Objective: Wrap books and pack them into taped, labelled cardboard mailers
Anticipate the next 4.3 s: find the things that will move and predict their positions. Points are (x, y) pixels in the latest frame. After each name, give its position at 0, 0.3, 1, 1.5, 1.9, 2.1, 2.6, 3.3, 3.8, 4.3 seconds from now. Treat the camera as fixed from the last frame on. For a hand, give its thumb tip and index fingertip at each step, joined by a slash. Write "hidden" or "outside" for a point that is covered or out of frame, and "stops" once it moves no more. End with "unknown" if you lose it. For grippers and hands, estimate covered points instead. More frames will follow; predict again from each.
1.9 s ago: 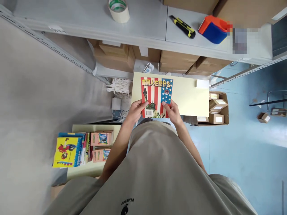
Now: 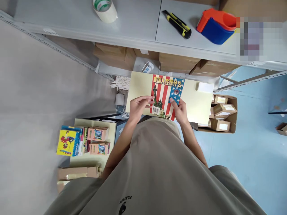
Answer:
book with American flag cover: (166, 97) (171, 96) (156, 89) (146, 87) (143, 87) (146, 87) (141, 84) (142, 87) (146, 93) (152, 96)
left hand: (152, 97)/(152, 98) (149, 97)/(150, 97) (156, 103)/(156, 101) (138, 93)/(142, 94) (134, 90)/(138, 92) (128, 86)/(129, 82) (132, 92)/(132, 90) (128, 91)/(128, 90) (135, 90)/(136, 97) (146, 97)/(144, 95)
right hand: (170, 98)/(169, 102) (177, 97)/(172, 100) (151, 97)/(152, 95) (155, 88)/(151, 88) (151, 87)/(148, 86) (151, 87)/(149, 86) (149, 88)/(148, 88) (153, 88)/(155, 80) (157, 91)/(158, 97) (160, 100)/(160, 100)

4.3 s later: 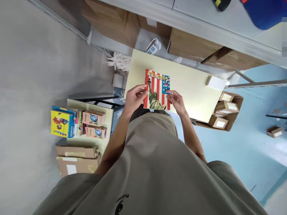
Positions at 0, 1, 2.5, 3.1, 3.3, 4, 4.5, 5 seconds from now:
book with American flag cover: (157, 90) (144, 70) stops
white foam wrapping sheet: hidden hidden (137, 84) (143, 86) (143, 85) (145, 85) (129, 83) (108, 78)
left hand: (150, 90)/(148, 86) (138, 77)/(139, 73) unknown
right hand: (166, 95)/(165, 94) (148, 77)/(150, 77) (137, 85)/(138, 83) (141, 86)/(141, 84) (141, 85)/(141, 84) (142, 83)/(143, 81) (134, 80)/(135, 81) (113, 71)/(114, 73)

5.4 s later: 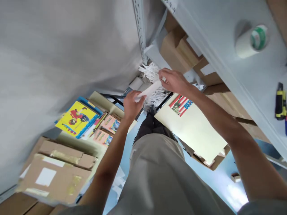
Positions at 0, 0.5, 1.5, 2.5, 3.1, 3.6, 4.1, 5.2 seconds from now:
white foam wrapping sheet: (150, 90) (201, 94) (180, 116) (176, 116) (175, 117) (175, 117) (175, 117) (182, 124)
left hand: (144, 95)/(142, 96) (277, 181)/(268, 171) (206, 139)/(206, 131) (183, 118)/(183, 112) (257, 140)/(260, 139) outside (183, 118)/(183, 111) (181, 98)/(179, 91)
right hand: (162, 81)/(158, 80) outside (215, 138)/(219, 134) (205, 132)/(206, 127) (274, 148)/(274, 140) outside (206, 131)/(205, 127) (177, 113)/(178, 114)

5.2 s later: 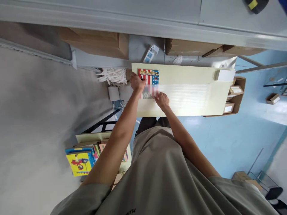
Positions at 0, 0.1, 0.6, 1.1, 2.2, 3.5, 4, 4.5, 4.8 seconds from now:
book with American flag cover: (148, 84) (148, 84) (173, 70) (188, 97) (180, 93) (184, 93) (182, 93) (171, 91) (166, 94)
white foam wrapping sheet: (173, 99) (174, 99) (176, 96) (171, 97) (174, 96) (167, 95) (168, 93) (162, 92) (159, 94)
left hand: (147, 78)/(140, 73) (145, 79)/(140, 77) (168, 72)/(160, 73) (185, 91)/(180, 92) (177, 87)/(173, 90) (188, 98)/(184, 96) (187, 106)/(187, 101) (170, 105)/(170, 108) (164, 106)/(165, 107)
right hand: (155, 97)/(158, 96) (155, 97)/(157, 96) (162, 91)/(160, 94) (196, 99)/(193, 98) (205, 97)/(203, 99) unknown

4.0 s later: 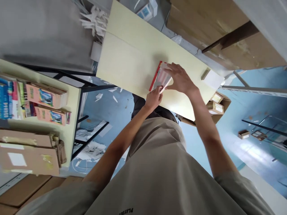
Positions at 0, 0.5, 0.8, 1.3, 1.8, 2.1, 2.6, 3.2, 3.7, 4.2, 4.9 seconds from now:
book with American flag cover: (161, 78) (151, 69) (147, 73) (147, 73) (144, 75) stops
white foam wrapping sheet: (146, 69) (140, 64) (139, 69) (142, 70) (142, 74) stops
yellow and black utility knife: hidden hidden hidden hidden hidden hidden outside (142, 68) (136, 67) (135, 67) (138, 69)
left hand: (161, 94)/(163, 89) (142, 83)/(140, 86) (137, 84)/(138, 86) (130, 79)/(132, 71) (137, 57)/(143, 55) outside outside (129, 45)/(132, 49) (127, 49)/(132, 51) (123, 49)/(129, 53) (124, 53)/(128, 53)
right hand: (160, 81)/(163, 72) (147, 54)/(153, 52) (140, 57)/(141, 54) (147, 74)/(147, 65) (155, 72)/(154, 65) outside outside (138, 74)/(142, 66) (137, 76)/(139, 64) (135, 74)/(138, 64) (134, 74)/(141, 66)

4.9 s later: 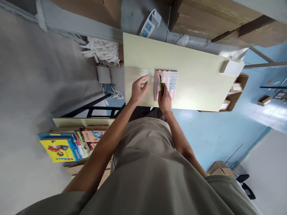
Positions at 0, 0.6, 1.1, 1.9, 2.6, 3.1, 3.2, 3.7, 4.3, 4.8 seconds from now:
book with American flag cover: (166, 85) (166, 85) (166, 85) (166, 85) (166, 85) (166, 85) (166, 85) (165, 85) (178, 84) (223, 76)
white foam wrapping sheet: (159, 85) (159, 85) (159, 85) (159, 85) (159, 85) (159, 85) (159, 85) (164, 85) (177, 83) (216, 74)
yellow and black utility knife: (161, 85) (154, 78) (153, 79) (161, 109) outside outside outside stops
left hand: (152, 80)/(152, 76) (155, 81)/(155, 77) (154, 77)/(155, 76) (152, 81)/(153, 74) outside (208, 59)/(196, 58) (176, 67)/(170, 70) (159, 91)/(157, 87) (160, 73)/(156, 74) (212, 79)/(195, 79)
right hand: (160, 91)/(162, 81) (153, 83)/(155, 73) (150, 83)/(154, 74) (163, 112)/(160, 105) outside outside (238, 34)/(226, 23) (172, 88)/(172, 88) (182, 88)/(185, 88) (238, 90)/(222, 82)

